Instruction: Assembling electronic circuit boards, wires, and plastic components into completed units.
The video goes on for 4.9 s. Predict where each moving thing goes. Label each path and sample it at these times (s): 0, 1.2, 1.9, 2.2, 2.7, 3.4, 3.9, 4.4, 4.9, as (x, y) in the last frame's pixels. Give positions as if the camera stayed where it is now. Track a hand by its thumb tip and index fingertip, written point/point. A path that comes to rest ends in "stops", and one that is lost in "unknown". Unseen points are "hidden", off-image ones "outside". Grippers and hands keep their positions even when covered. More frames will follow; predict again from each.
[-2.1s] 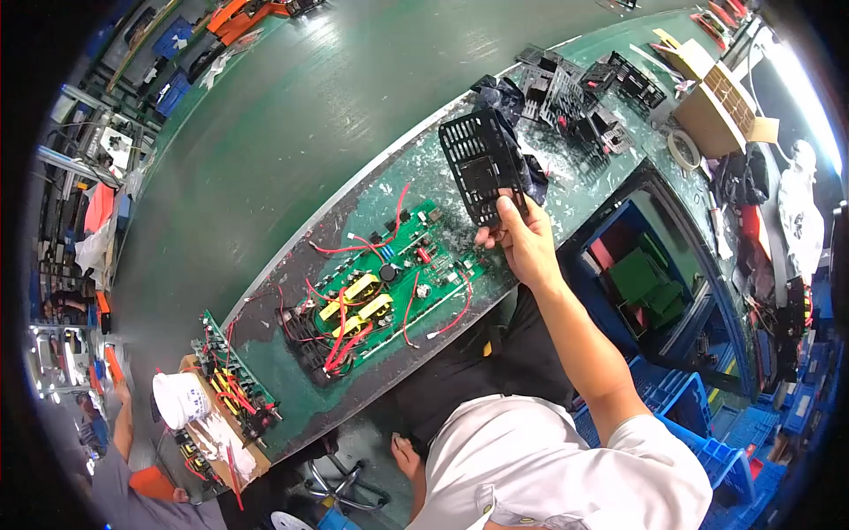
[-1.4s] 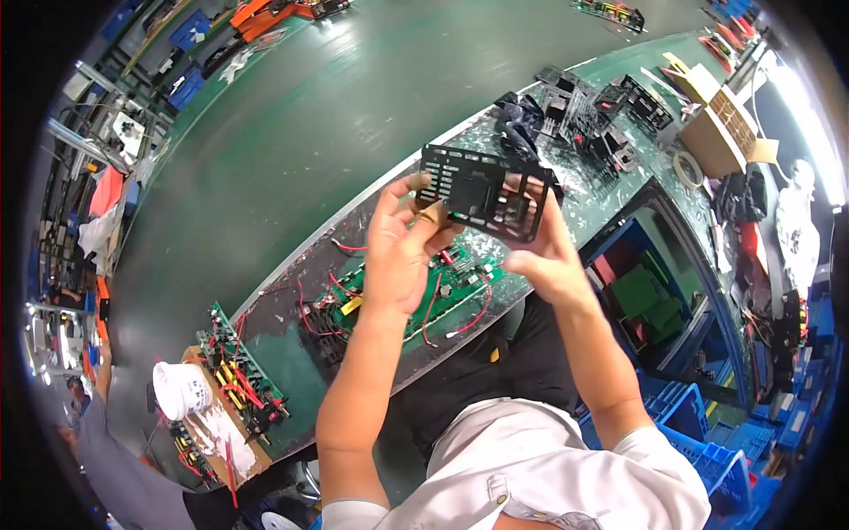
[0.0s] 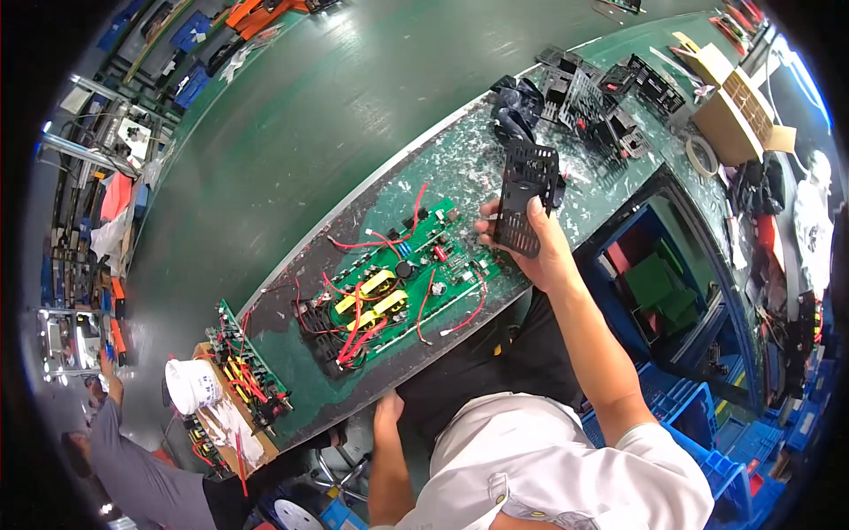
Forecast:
black slotted plastic end panel: (525, 196) (511, 193) (479, 176) (473, 180) (478, 183) (473, 191) (479, 191) (483, 194) (495, 185)
left hand: (393, 370)/(401, 368) (452, 429)/(456, 393) (447, 202)/(444, 189) (447, 200)/(448, 186) (448, 202)/(452, 194) (423, 213)/(427, 195) (336, 232)/(346, 221) (376, 239)/(379, 225) (395, 277)/(391, 246)
right hand: (541, 195)/(496, 199) (516, 190)/(491, 186) (473, 197)/(475, 162) (466, 199)/(467, 162) (470, 210)/(482, 162) (468, 211)/(475, 171) (468, 206)/(474, 171) (468, 210)/(480, 176) (491, 212)/(524, 167)

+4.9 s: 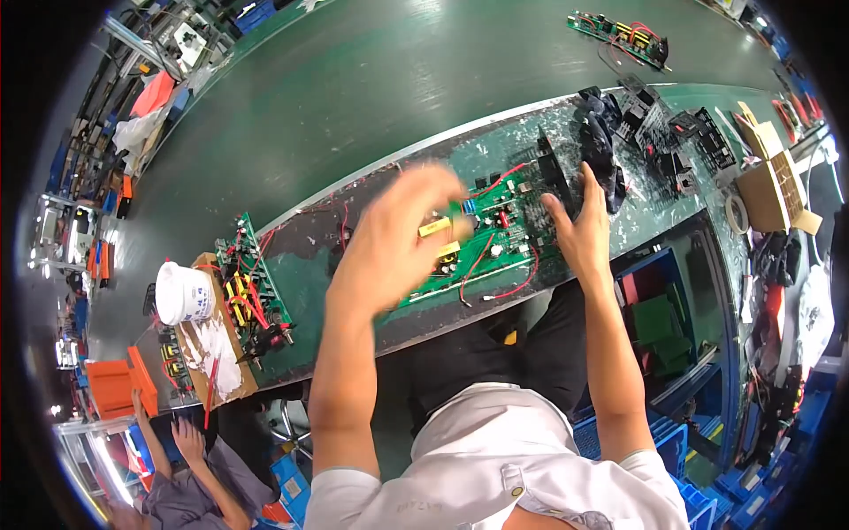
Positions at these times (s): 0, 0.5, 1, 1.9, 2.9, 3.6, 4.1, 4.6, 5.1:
black slotted plastic end panel: (554, 175) (554, 173) (551, 176) (546, 177) (541, 165) (528, 170) (529, 179) (545, 167) (545, 167)
left hand: (451, 229)/(457, 196) (403, 354)/(391, 346) (387, 358)/(397, 358) (437, 160)/(436, 140) (508, 196)/(510, 183) (501, 199)/(505, 185) (502, 198)/(503, 186) (426, 194)/(440, 195) (471, 274)/(473, 269)
right hand: (545, 199)/(583, 166) (547, 199)/(583, 170) (547, 204)/(582, 169) (434, 270)/(432, 263) (530, 202)/(548, 157) (536, 204)/(541, 172) (530, 218)/(540, 177) (562, 218)/(581, 183) (500, 317)/(500, 303)

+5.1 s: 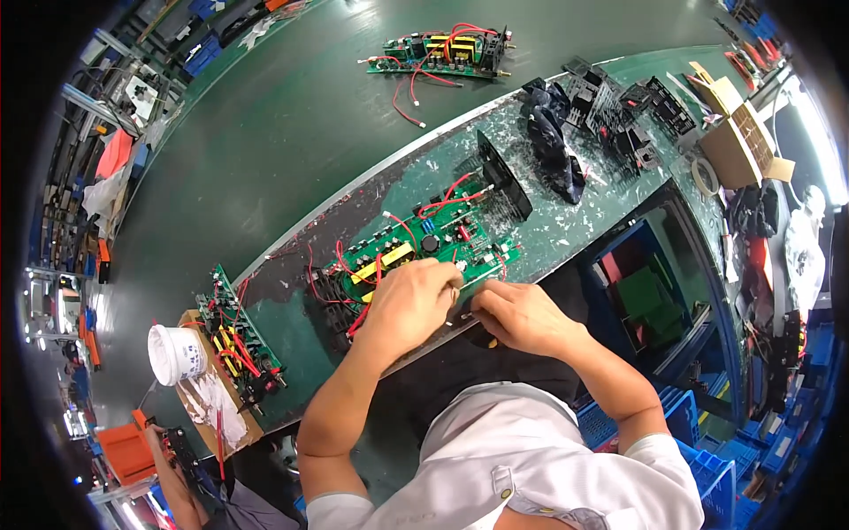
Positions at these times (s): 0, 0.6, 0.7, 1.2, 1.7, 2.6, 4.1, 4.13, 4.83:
black slotted plastic end panel: (503, 176) (503, 176) (503, 176) (503, 176) (493, 174) (488, 203) (489, 193) (483, 196) (488, 200)
left hand: (448, 287)/(448, 282) (499, 254)/(500, 221) (502, 253)/(500, 221) (486, 248)/(490, 232) (449, 206)/(444, 196) (451, 205)/(453, 193) (479, 226)/(480, 216) (465, 223)/(466, 211) (452, 206)/(455, 192)
right hand: (484, 324)/(481, 310) (518, 223)/(512, 216) (514, 229)/(508, 220) (501, 239)/(501, 228) (491, 187)/(481, 156) (493, 216)/(478, 179) (494, 216)/(492, 204) (488, 217)/(491, 189) (486, 216)/(474, 174)

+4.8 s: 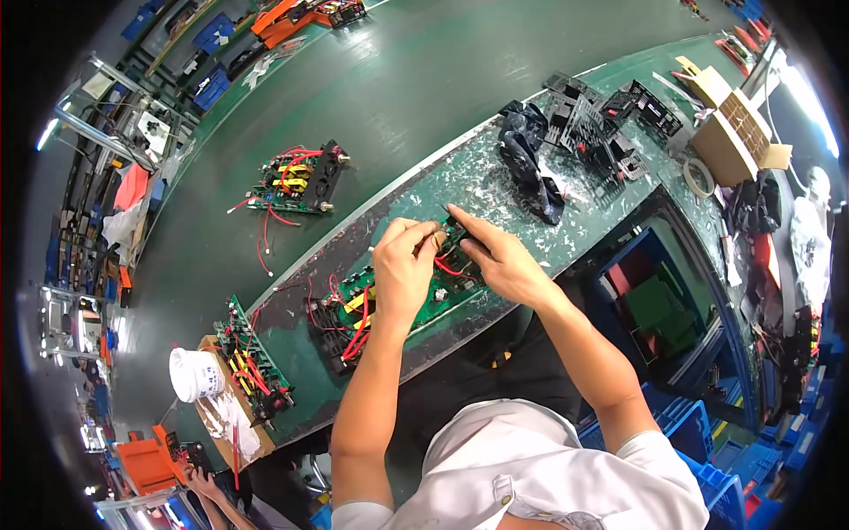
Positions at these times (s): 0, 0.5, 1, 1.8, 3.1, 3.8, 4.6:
black slotted plastic end panel: (463, 231) (472, 237) (490, 234) (502, 226) (475, 214) (494, 210) (481, 223)
green circuit board with yellow transformers: (296, 180) (296, 180) (261, 206) (218, 292) (244, 358) stops
left hand: (433, 238)/(435, 225) (450, 231)/(448, 222) (322, 207)/(295, 186) (248, 344)/(230, 318) (311, 277)/(309, 265) (321, 273)/(324, 262) (406, 257)/(405, 249)
right hand: (464, 246)/(450, 207) (472, 247)/(461, 207) (515, 214)/(499, 197) (522, 209)/(504, 200) (502, 226)/(483, 203) (516, 234)/(515, 213) (509, 255)/(511, 223)

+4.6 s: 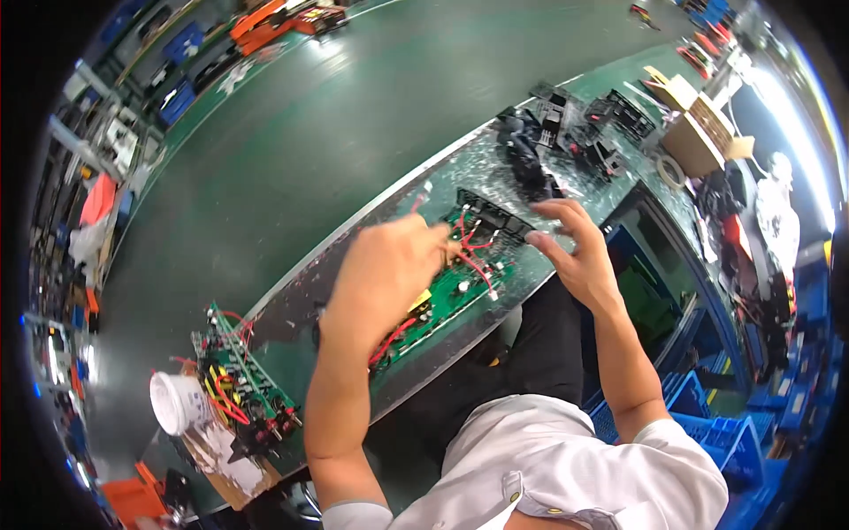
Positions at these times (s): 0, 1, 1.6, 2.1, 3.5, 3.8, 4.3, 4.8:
left hand: (439, 248)/(435, 241) (451, 260)/(456, 224) (478, 274)/(476, 263) (453, 272)/(461, 269) (407, 242)/(428, 219) (409, 245)/(430, 221) (413, 246)/(429, 225) (442, 267)/(453, 252)
right hand: (528, 245)/(528, 215) (487, 260)/(484, 254) (487, 269)/(483, 268) (498, 271)/(501, 271) (495, 276)/(501, 271) (497, 274)/(502, 270) (494, 276)/(500, 269) (493, 250)/(489, 246)

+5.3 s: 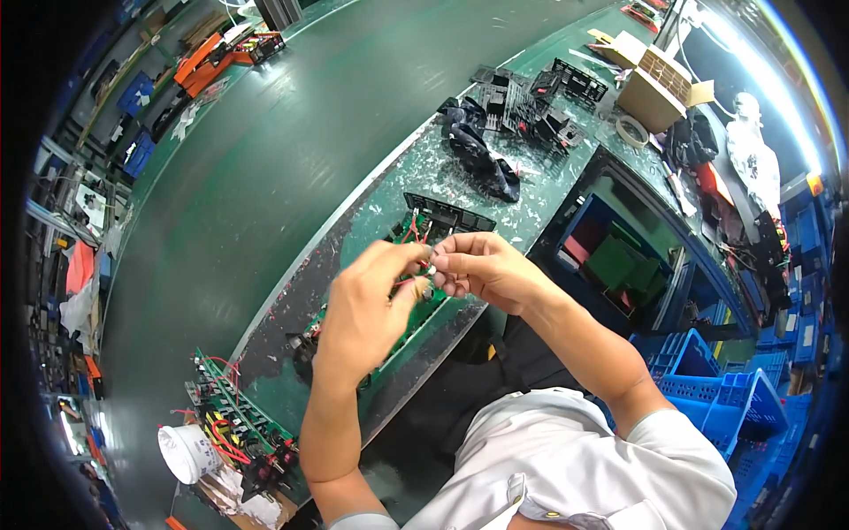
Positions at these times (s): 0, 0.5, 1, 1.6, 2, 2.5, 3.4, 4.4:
glue tube wrapped in dark cloth: (476, 148) (476, 148) (476, 148) (476, 148) (476, 148) (476, 148) (515, 150) (528, 214)
left hand: (416, 281)/(416, 248) (424, 281)/(417, 241) (408, 281)/(414, 262) (382, 274)/(396, 264) (374, 271)/(389, 259) (439, 422)/(450, 408) (415, 455)/(413, 450) (437, 436)/(433, 419)
right hand: (436, 260)/(437, 270) (429, 269)/(427, 272) (461, 260)/(468, 260) (462, 271)/(470, 267) (462, 276)/(470, 271) (514, 148)/(517, 141) (514, 167)/(517, 171) (504, 242)/(498, 246)

